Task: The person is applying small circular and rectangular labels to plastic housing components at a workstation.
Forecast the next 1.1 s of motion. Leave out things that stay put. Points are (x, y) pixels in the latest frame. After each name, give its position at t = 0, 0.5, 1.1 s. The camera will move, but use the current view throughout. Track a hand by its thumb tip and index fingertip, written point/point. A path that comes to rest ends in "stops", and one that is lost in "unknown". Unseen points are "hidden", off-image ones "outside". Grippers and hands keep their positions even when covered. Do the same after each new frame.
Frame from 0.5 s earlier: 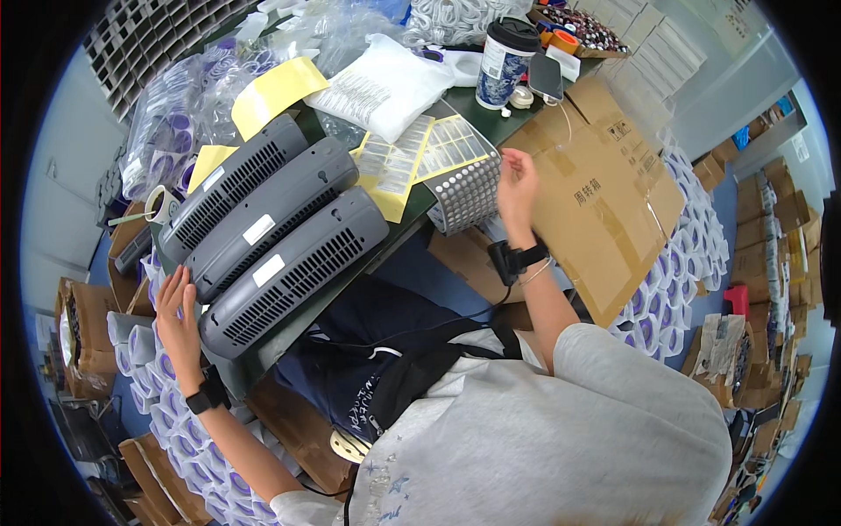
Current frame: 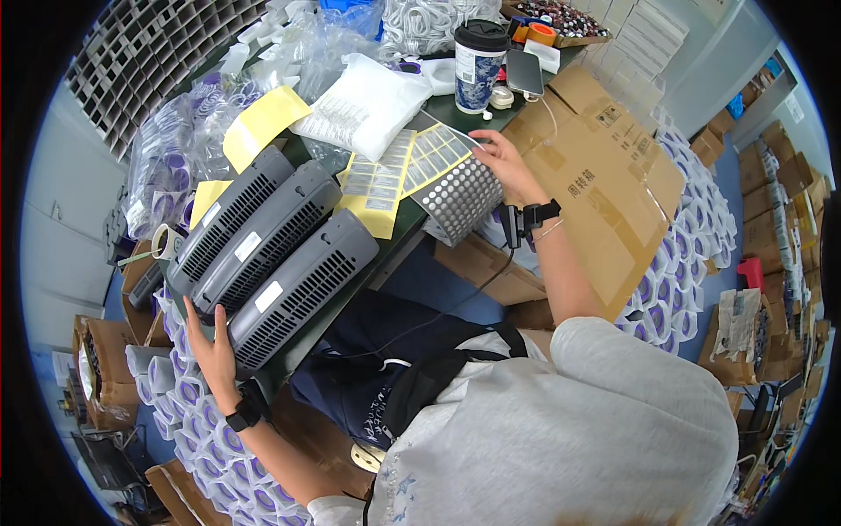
right hand: (474, 149)/(471, 139) (459, 148)/(450, 133) (454, 133)/(451, 124)

